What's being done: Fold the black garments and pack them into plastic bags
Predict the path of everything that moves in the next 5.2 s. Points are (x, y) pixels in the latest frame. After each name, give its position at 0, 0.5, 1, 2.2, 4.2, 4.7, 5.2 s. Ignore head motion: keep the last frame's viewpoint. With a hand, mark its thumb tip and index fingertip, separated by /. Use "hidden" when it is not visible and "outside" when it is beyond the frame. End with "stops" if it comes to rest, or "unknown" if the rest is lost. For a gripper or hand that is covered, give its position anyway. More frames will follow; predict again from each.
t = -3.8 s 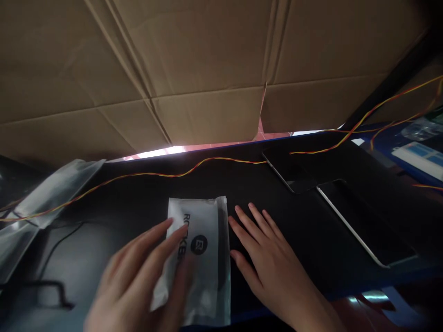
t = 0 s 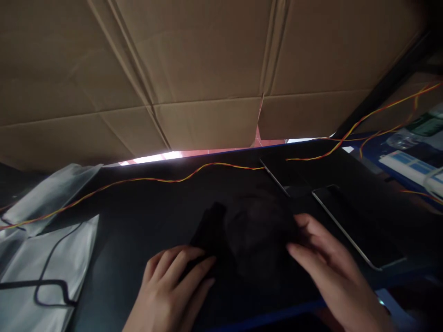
black garment: (244, 240) (231, 252) (235, 268) (228, 251) (228, 261) (234, 263) (232, 265)
left hand: (203, 280)/(216, 262) (203, 282)/(216, 280) (185, 288)/(193, 249) (187, 272)/(187, 232) unknown
right hand: (291, 242)/(285, 226) (283, 262)/(269, 259) (290, 251)/(276, 233) (267, 276)/(241, 231) (298, 212)/(288, 215) (278, 312)/(259, 287) (272, 258)/(257, 238)

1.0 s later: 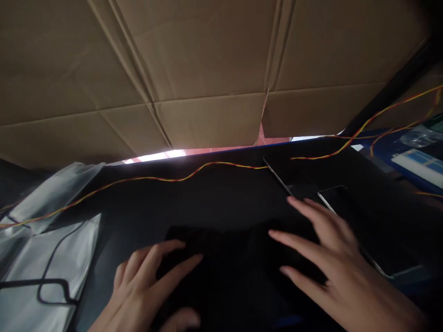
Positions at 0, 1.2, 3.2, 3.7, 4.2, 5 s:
black garment: (235, 272) (229, 253) (229, 265) (235, 266) (233, 271) (230, 266)
left hand: (185, 291)/(193, 252) (187, 274)/(187, 234) unknown
right hand: (293, 256)/(279, 237) (269, 280)/(242, 234) (302, 215)/(292, 219) (281, 319)/(260, 293) (274, 264)/(259, 242) (268, 268)/(256, 270)

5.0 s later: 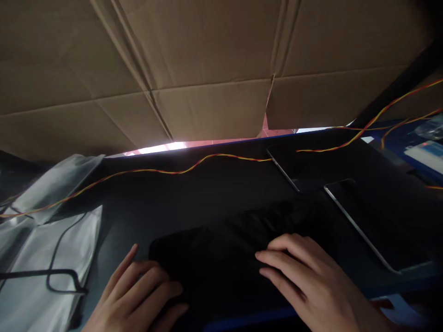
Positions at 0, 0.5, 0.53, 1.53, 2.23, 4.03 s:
black garment: (232, 258) (229, 259) (229, 259) (252, 253) (222, 257) (232, 259)
left hand: (170, 303)/(175, 296) (173, 289)/(185, 261) (176, 288)/(191, 262) (177, 276)/(193, 238) (189, 268)/(203, 239) (221, 271)/(219, 228)
right hand: (271, 262)/(258, 263) (279, 249)/(259, 240) (276, 253)/(256, 245) unknown

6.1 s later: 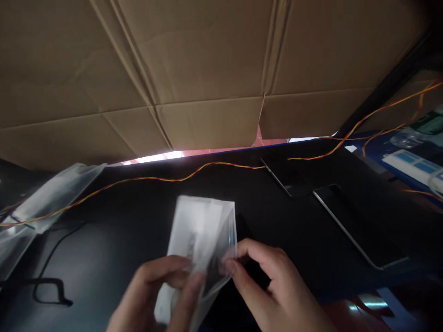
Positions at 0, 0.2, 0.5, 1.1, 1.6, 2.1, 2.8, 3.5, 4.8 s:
frosted plastic bag with black logo: (201, 249) (191, 262) (190, 253) (190, 241) (185, 268) (191, 261) (183, 270) (194, 274) (195, 259)
black garment: (246, 272) (246, 272) (224, 271) (248, 268) (229, 281) (224, 264) hidden hidden hidden
right hand: (232, 262)/(225, 268) (243, 265)/(235, 268) (227, 322)/(214, 265) (273, 302)/(254, 261) (213, 327)/(202, 270) (206, 273)/(192, 248) (191, 314)/(181, 285) (211, 303)/(193, 269) (238, 322)/(241, 329)

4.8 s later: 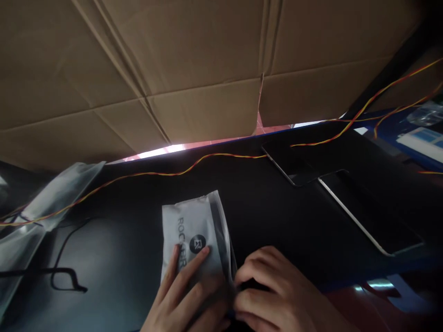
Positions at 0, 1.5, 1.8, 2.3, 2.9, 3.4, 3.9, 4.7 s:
frosted plastic bag with black logo: (196, 252) (199, 236) (154, 243) (64, 258) (64, 258) (64, 258) (64, 258) (98, 238)
left hand: (213, 304)/(227, 297) (213, 260)/(198, 218) unknown
right hand: (240, 311)/(243, 318) (254, 232)/(238, 204) (256, 223)/(243, 199) unknown

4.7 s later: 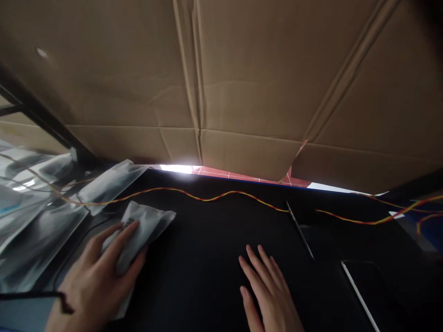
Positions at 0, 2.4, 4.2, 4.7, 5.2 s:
frosted plastic bag with black logo: (132, 244) (212, 309) (116, 252) stops
black garment: hidden hidden (247, 287) (242, 294) (243, 300)
left hand: (140, 248)/(137, 221) (221, 286)/(230, 250) (207, 302)/(221, 276) (166, 305)/(184, 271) (178, 280)/(191, 249)
right hand: (247, 284)/(237, 257) (243, 302)/(234, 262) unknown

